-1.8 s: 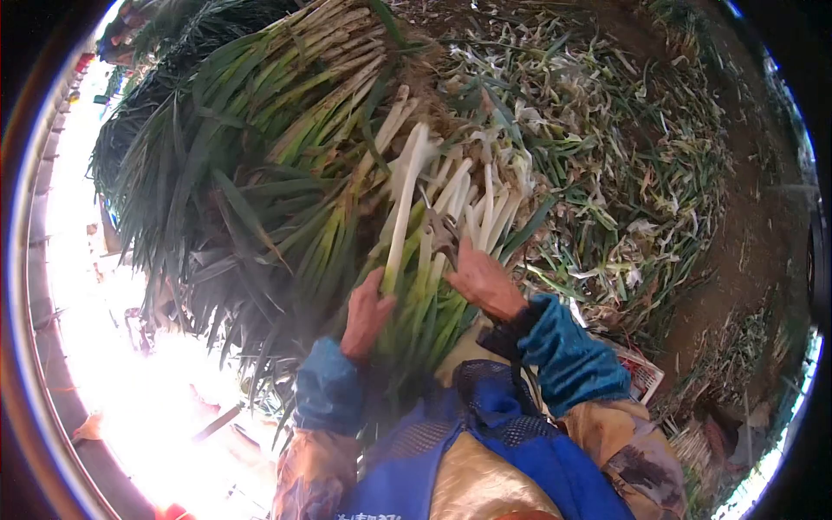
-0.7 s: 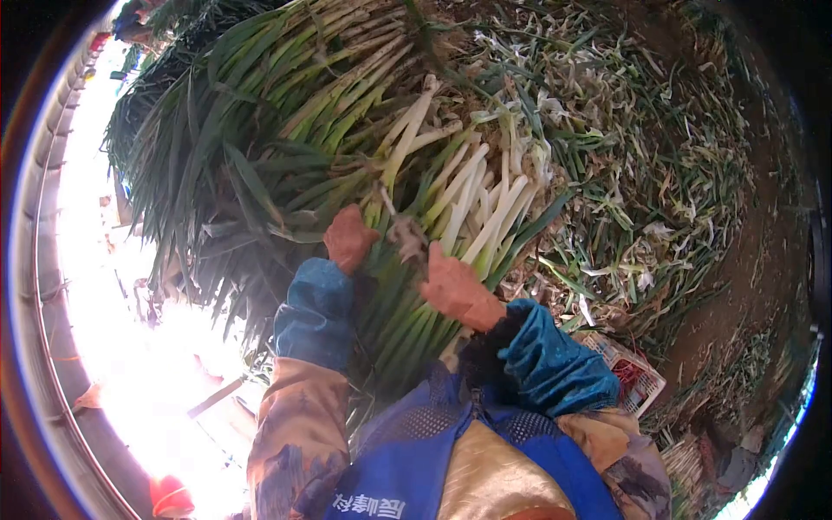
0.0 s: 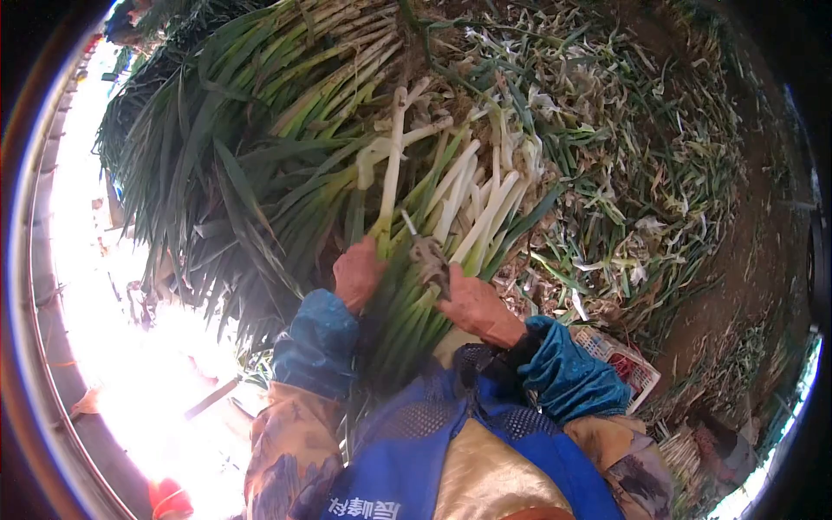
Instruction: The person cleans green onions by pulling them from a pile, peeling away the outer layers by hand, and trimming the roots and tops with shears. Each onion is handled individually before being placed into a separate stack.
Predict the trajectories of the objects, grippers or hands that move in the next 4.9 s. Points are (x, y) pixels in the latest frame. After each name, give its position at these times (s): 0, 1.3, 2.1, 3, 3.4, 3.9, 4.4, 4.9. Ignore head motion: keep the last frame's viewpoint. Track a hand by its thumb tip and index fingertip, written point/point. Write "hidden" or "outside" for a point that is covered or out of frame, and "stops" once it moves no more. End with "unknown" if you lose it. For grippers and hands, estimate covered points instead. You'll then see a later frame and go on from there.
metal trimming shears: (429, 260) (431, 228) (469, 236) (439, 240) (422, 263) (438, 238) (449, 200) (486, 226)
slender green onion: (390, 188) (402, 226) (458, 189) (441, 200) (441, 200) (441, 200) hidden hidden
thick green onion: (370, 159) (370, 159) (370, 159) (381, 166) (384, 196) (400, 205) (411, 218) (458, 193)
left hand: (386, 263)/(370, 252) (406, 275)/(399, 273) (441, 249)/(433, 243) (355, 208)/(348, 195) (370, 213)/(378, 223) (389, 247)/(385, 250) (400, 265)/(395, 268) (436, 241)/(424, 235)
right hand: (443, 298)/(458, 270) (451, 252)/(461, 241) (480, 281)/(499, 260) (445, 291)/(463, 249) (437, 317)/(452, 277) (448, 274)/(463, 250) (456, 230)/(469, 219) (484, 273)/(503, 252)

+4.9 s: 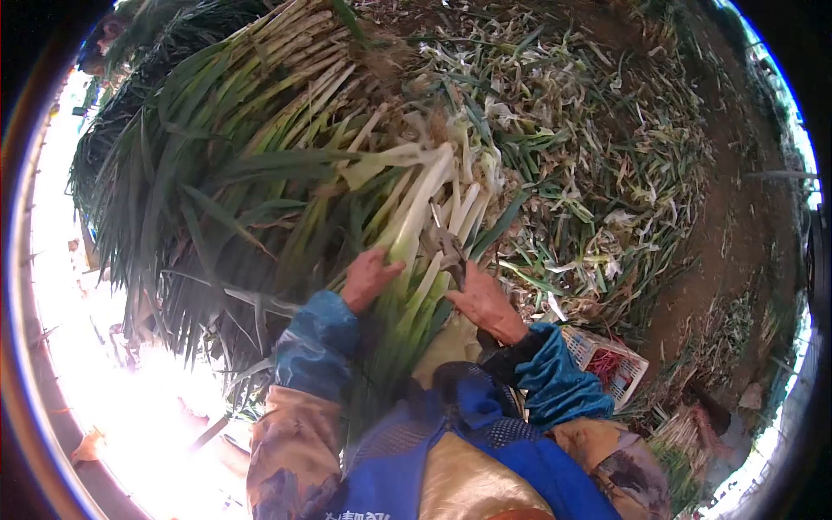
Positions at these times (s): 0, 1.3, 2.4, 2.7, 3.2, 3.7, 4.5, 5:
metal trimming shears: (447, 247) (364, 256) (355, 297) (352, 293) (385, 269) (397, 257) (431, 211) (430, 204)
thin green onion: hidden (339, 181) (320, 213) (319, 207) (352, 219) (369, 233) (395, 222) (396, 226)
left hand: (399, 267)/(387, 262) (328, 230)/(314, 219) (306, 267)/(289, 234) (307, 264)/(294, 225) (352, 264)/(343, 258) (354, 292)/(343, 281) (374, 273)/(377, 252) (375, 276)/(379, 253)
right hand: (449, 294)/(467, 271) (384, 295)/(395, 273) (377, 337)/(387, 305) (376, 332)/(389, 303) (403, 314)/(417, 278) (412, 297)/(427, 268) (437, 245)/(453, 233) (439, 232)/(448, 230)

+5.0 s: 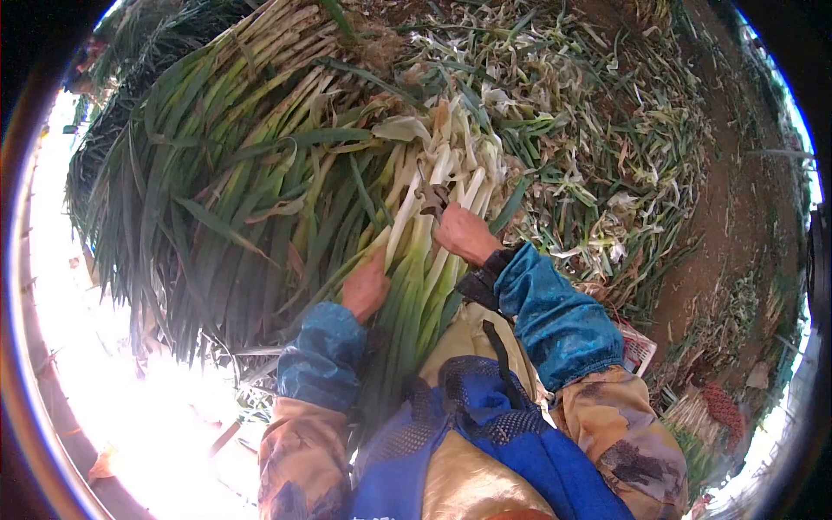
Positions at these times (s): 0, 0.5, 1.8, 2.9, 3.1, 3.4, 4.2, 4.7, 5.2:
metal trimming shears: (433, 199) (428, 209) (506, 467) (424, 444) hidden hidden hidden hidden hidden
left hand: (381, 277)/(383, 252) (378, 276)/(380, 257) (391, 234)/(386, 208) (372, 227)/(366, 209) (379, 234)/(375, 218) (413, 247)/(409, 230) (404, 244)/(392, 214) (428, 270)/(395, 233) (428, 279)/(389, 243)
right hand: (445, 228)/(454, 225) (439, 239)/(452, 230) (490, 463)/(494, 468) (420, 450)/(424, 456) (438, 436)/(437, 442) (480, 399)/(480, 400) (453, 280)/(447, 272) (445, 274)/(441, 266) (519, 113)/(526, 83)

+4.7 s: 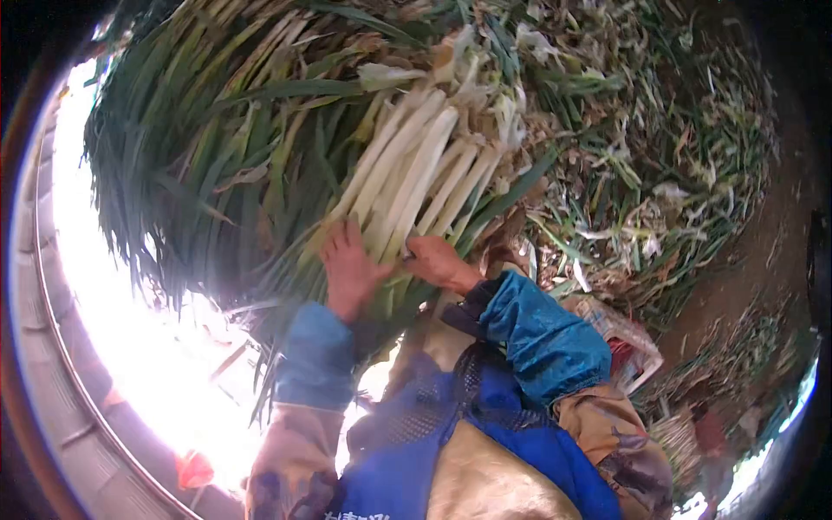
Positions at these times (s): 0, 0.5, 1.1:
bunch of peeled green onions: (397, 201) (384, 204) (382, 192)
right hand: (403, 266)/(404, 253) (521, 70)/(536, 27) (350, 122)/(330, 81)

